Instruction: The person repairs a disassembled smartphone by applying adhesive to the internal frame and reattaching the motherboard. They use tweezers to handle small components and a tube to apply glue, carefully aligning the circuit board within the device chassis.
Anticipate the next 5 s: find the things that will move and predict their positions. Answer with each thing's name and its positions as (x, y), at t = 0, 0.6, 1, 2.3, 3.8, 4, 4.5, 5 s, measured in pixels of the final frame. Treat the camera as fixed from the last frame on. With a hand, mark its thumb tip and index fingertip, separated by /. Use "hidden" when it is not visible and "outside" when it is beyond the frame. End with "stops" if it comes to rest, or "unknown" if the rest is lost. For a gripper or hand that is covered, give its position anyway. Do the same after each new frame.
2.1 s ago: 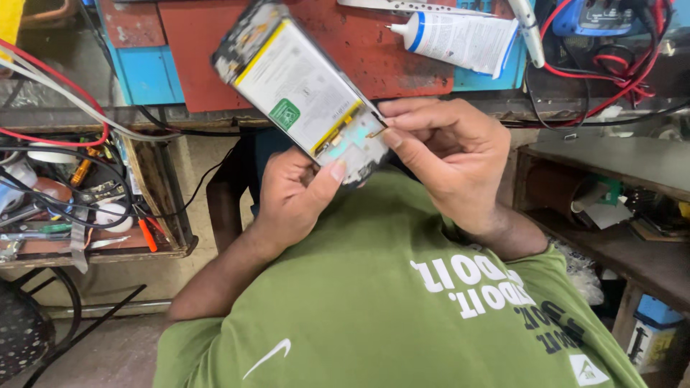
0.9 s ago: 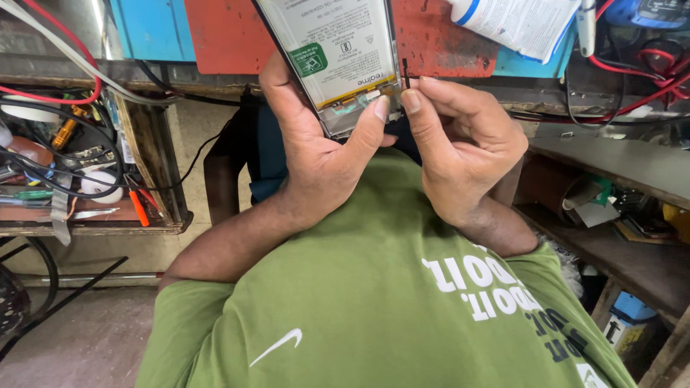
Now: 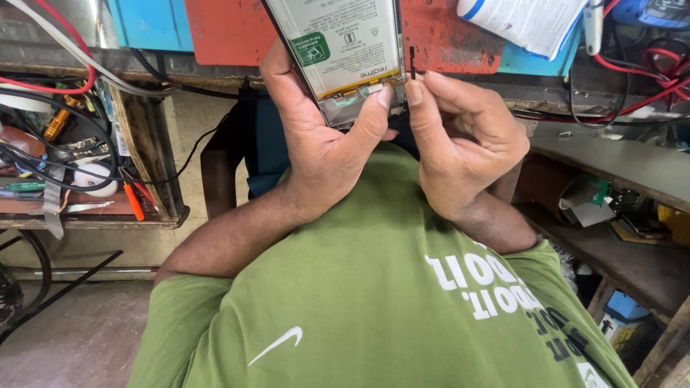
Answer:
opened smartphone chassis with battery: (337, 29) (302, 16) outside (286, 41) (346, 4) stops
white and blue glue tube: (523, 14) (523, 14) (523, 14) (373, 165) (498, 74) (448, 125) (439, 119) (433, 125)
small white glue cap: hidden hidden hidden hidden outside (276, 137) (340, 108) (343, 113)
left hand: (379, 96)/(311, 42) (358, 92)/(281, 38) (336, 70)/(249, 6) (341, 146)/(300, 68) outside (277, 132)/(290, 117) (343, 119)/(351, 96) (346, 125)/(356, 98)
right hand: (417, 93)/(431, 85) (467, 79)/(481, 65) unknown

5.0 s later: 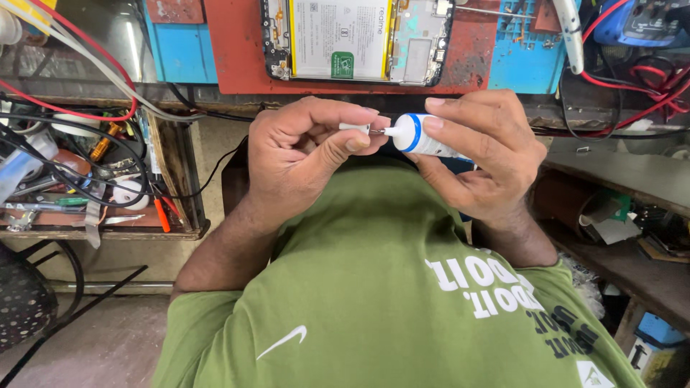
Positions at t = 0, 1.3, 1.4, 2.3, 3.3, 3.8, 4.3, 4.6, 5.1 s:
white and blue glue tube: (433, 137) (433, 153) (433, 151) (411, 180) hidden hidden hidden hidden hidden
small white glue cap: (354, 127) (377, 144) (378, 144) hidden hidden hidden hidden hidden hidden
metal tweezers: (483, 10) (483, 10) (483, 10) (483, 10) (483, 10) (482, 18) (675, 87) (658, 73) (630, 49)
left hand: (356, 137)/(364, 115) (379, 159)/(389, 149) (379, 169)/(383, 145) (360, 195)/(358, 172) (86, 120)/(44, 109) (144, 106)/(102, 98) (401, 127)/(416, 107) (393, 113)/(419, 102) (411, 90)/(408, 29)
right hand: (413, 144)/(429, 120) (417, 162)/(423, 135) (415, 161)/(424, 134) (393, 194)/(401, 153) (505, 30)/(507, 0) (517, 36)/(511, 13) (614, 88)/(622, 72) (495, 93)/(506, 64) (647, 50)/(571, 25)

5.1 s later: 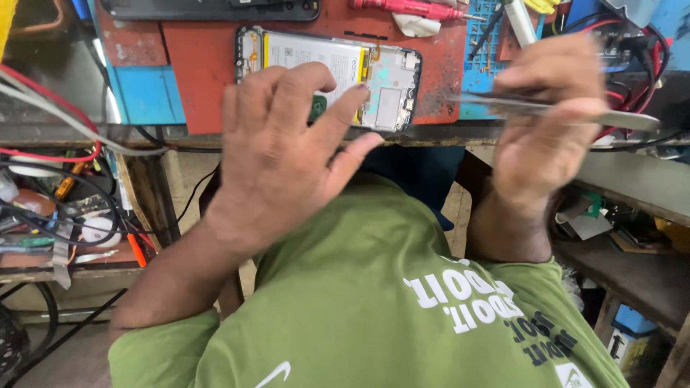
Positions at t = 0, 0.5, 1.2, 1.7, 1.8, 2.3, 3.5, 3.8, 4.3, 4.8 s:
metal tweezers: (555, 110) (463, 92) (466, 96) (467, 98) (467, 98) (466, 94) (476, 79) (473, 79) (461, 92) (457, 97)
left hand: (371, 146)/(361, 98) (378, 171)/(364, 88) (392, 169)/(378, 97) (389, 172)/(372, 104) (390, 173)/(371, 105) (399, 172)/(376, 98) (381, 149)/(358, 61) (377, 140)/(358, 55) (381, 142)/(356, 55) (383, 143)/(358, 58)
right hand: (565, 118)/(505, 88) (415, 78)/(443, 71) (414, 80)/(443, 74) (415, 79)/(443, 76) (415, 79)/(443, 76) (412, 75)/(440, 72) (430, 59)/(445, 62) (423, 61)/(442, 61) (414, 72)/(438, 68) (407, 74)/(436, 70)

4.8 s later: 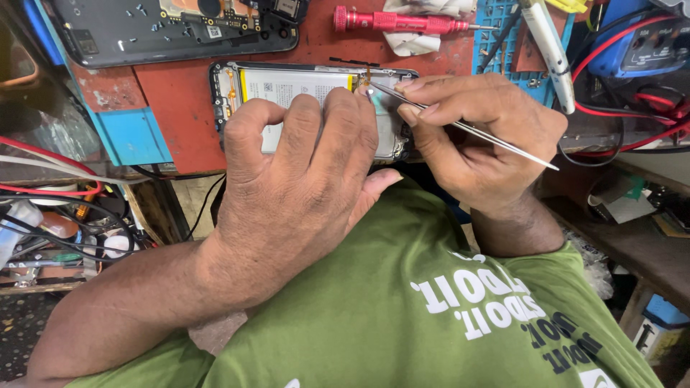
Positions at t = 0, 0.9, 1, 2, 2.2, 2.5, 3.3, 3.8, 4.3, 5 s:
opened smartphone chassis with battery: (314, 112) (314, 112) (314, 112) (314, 112) (314, 112) (305, 126) (269, 151) (262, 155) (261, 156) (260, 170)
metal tweezers: (464, 126) (464, 127) (463, 128) (558, 140) (510, 171) (426, 161) (403, 311) (451, 200) (438, 188) (415, 173)
left hand: (382, 178)/(347, 96) (382, 173)/(350, 98) (382, 173)/(351, 98) (382, 176)/(350, 103) (382, 219)/(354, 158) (376, 240)/(373, 213) (315, 219)/(283, 149) (332, 208)/(284, 157) (338, 198)/(285, 158) (330, 211)/(296, 177)
right hand: (404, 107)/(436, 107) (403, 110)/(434, 110) (402, 109)/(433, 108) (482, 120)/(521, 104) (436, 172)/(478, 89) (371, 179)/(406, 93) (358, 275)/(379, 243) (421, 206)/(444, 189) (402, 192)/(425, 178) (397, 181)/(414, 162)

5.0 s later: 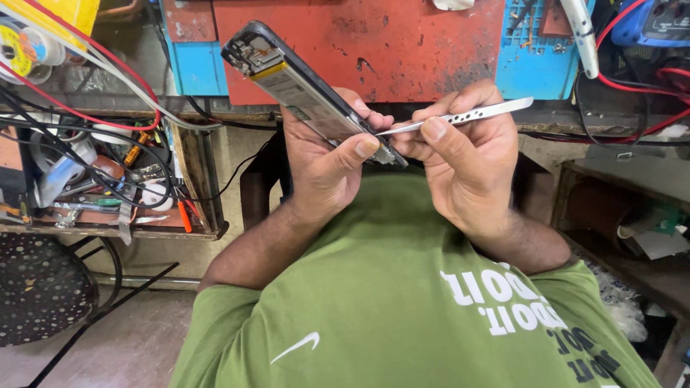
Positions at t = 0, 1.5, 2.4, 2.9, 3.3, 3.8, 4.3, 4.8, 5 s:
opened smartphone chassis with battery: (310, 97) (314, 111) (316, 104) (314, 105) (313, 99) (319, 99) (331, 80) (344, 81) (345, 80)
metal tweezers: (457, 119) (469, 154) (458, 170) (454, 166) (440, 150) (441, 146) (450, 126) (465, 117) (464, 113)
left hand: (371, 142)/(342, 108) (376, 157)/(332, 104) (357, 137)/(328, 100) (353, 133)/(326, 105) (356, 126)/(329, 97) (369, 126)/(341, 89) (386, 121)/(355, 75) (354, 103)/(354, 79) (362, 104)/(354, 72)
right hand: (439, 124)/(457, 109) (432, 154)/(473, 141) (415, 165)/(453, 157) (415, 158)/(453, 148) (399, 147)/(390, 134) (388, 157)/(390, 149) (398, 142)/(401, 141) (405, 131)/(401, 129) (405, 127)/(406, 130)

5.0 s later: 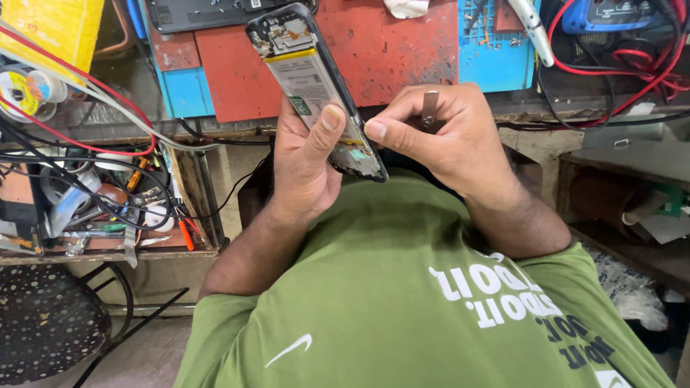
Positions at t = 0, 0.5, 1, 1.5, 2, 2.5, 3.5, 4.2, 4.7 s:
opened smartphone chassis with battery: (317, 92) (312, 70) (320, 60) (313, 68) (311, 68) (320, 63) (313, 67) (239, 119) (315, 104)
metal tweezers: (429, 111) (438, 106) (461, 87) (501, 135) (493, 158) (513, 147) (414, 136) (413, 54) (426, 31)
left hand: (332, 112)/(324, 83) (330, 90)/(320, 66) (329, 84)/(320, 48) (371, 108)/(314, 59) (371, 104)/(312, 64) (369, 95)/(296, 50) (373, 102)/(299, 65) (301, 169)/(218, 102) (209, 192)/(262, 105)
right hand: (375, 129)/(378, 132) (384, 123)/(378, 120) (411, 92)/(396, 90) (476, 128)/(498, 118) (455, 143)/(544, 107) (506, 156)/(500, 110) (385, 103)/(388, 98) (430, 70)/(432, 45) (405, 123)/(419, 65)

